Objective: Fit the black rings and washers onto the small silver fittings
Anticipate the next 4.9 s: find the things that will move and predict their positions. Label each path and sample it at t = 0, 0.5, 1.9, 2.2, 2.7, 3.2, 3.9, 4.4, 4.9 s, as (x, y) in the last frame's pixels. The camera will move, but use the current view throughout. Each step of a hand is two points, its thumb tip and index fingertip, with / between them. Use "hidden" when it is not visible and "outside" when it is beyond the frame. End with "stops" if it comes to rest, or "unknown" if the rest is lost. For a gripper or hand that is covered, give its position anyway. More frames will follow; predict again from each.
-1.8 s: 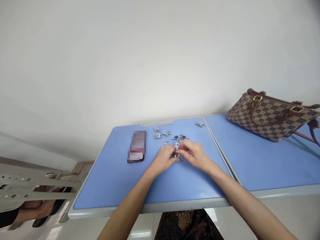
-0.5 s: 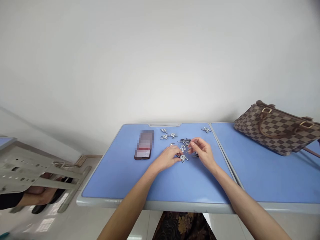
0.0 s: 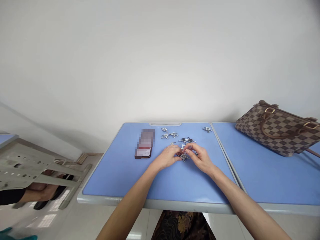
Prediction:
right hand: (187, 150)/(184, 151) (187, 152)/(182, 148) (188, 150)/(183, 143) (187, 150)/(181, 150) (185, 151)/(183, 147) (185, 152)/(182, 149) (185, 153)/(177, 150) (188, 151)/(182, 143) (189, 149)/(182, 142)

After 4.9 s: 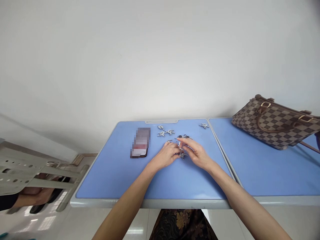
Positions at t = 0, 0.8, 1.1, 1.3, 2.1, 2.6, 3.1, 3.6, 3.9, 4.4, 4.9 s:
left hand: (180, 155)/(182, 156) (181, 155)/(184, 156) (180, 156)/(182, 157) (180, 156)/(182, 157) (184, 157)/(182, 154) (182, 156)/(183, 154) (182, 154)/(183, 152) (182, 154)/(183, 152) (181, 150)/(182, 148) stops
right hand: (185, 147)/(177, 140) (183, 149)/(176, 142) (184, 149)/(178, 141) (184, 148)/(178, 141) (185, 148)/(178, 140) (190, 143)/(184, 136) (186, 153)/(184, 154) (186, 150)/(185, 154) (183, 149)/(185, 156) (182, 152)/(183, 153) (183, 151)/(183, 152)

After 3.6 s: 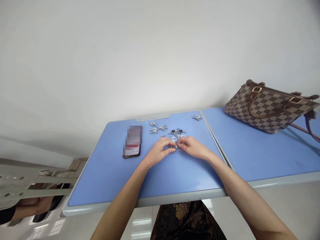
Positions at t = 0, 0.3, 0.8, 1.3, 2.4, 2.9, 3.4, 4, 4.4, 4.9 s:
small silver fitting: (176, 147) (175, 145) (174, 145) (174, 146) (175, 143) (174, 142) (172, 141) (174, 143) (172, 149) (173, 153)
left hand: (175, 150)/(177, 147) (173, 146)/(174, 143) (174, 146)/(175, 143) (173, 147)/(175, 142) (173, 144)/(175, 139) (172, 144)/(173, 140) (170, 143)/(171, 137) (169, 147)/(173, 142) (171, 150)/(170, 149) (171, 154)/(171, 155)
right hand: (179, 145)/(178, 149) (175, 145)/(178, 152) (174, 147)/(175, 149) (175, 147)/(175, 148) (177, 143)/(175, 146) (174, 141)/(171, 145) (175, 143)/(171, 139) (177, 145)/(171, 140) (174, 147)/(173, 146) (175, 149)/(175, 151)

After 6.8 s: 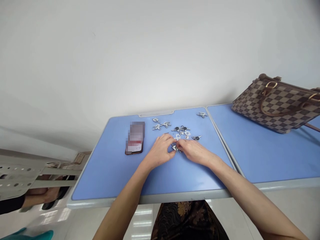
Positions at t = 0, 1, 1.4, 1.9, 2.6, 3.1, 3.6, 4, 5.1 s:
left hand: (173, 150)/(178, 145) (178, 152)/(177, 149) (178, 152)/(178, 150) (178, 152)/(177, 150) (158, 140)/(166, 131) (166, 142)/(175, 130) (178, 155)/(179, 148) (179, 153)/(179, 149) (179, 152)/(179, 149)
right hand: (181, 147)/(179, 150) (185, 136)/(181, 141) (185, 132)/(181, 133) (185, 134)/(185, 135) (189, 130)/(187, 131) (188, 131)/(186, 132) (182, 139)/(181, 140) (181, 141)/(178, 142) (180, 145)/(173, 138)

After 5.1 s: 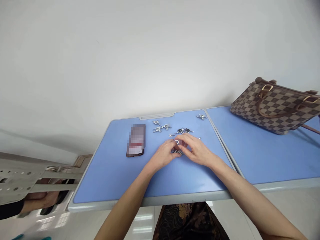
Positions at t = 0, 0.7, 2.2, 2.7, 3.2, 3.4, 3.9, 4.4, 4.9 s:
right hand: (181, 146)/(174, 140) (182, 147)/(176, 145) (182, 145)/(174, 134) (180, 144)/(179, 142) (183, 144)/(180, 141) (190, 134)/(188, 139) (181, 150)/(179, 152) stops

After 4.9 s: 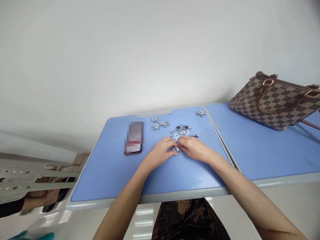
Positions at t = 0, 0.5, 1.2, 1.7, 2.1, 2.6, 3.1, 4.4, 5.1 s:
silver ring washer: hidden hidden hidden hidden (177, 154) (182, 158) (185, 162) stops
right hand: (181, 146)/(180, 148) (182, 147)/(179, 149) (181, 148)/(180, 150) (181, 149)/(179, 151) (181, 150)/(179, 153) (187, 156)/(186, 158) (182, 152)/(184, 153) (182, 147)/(180, 150) (184, 148)/(182, 150)

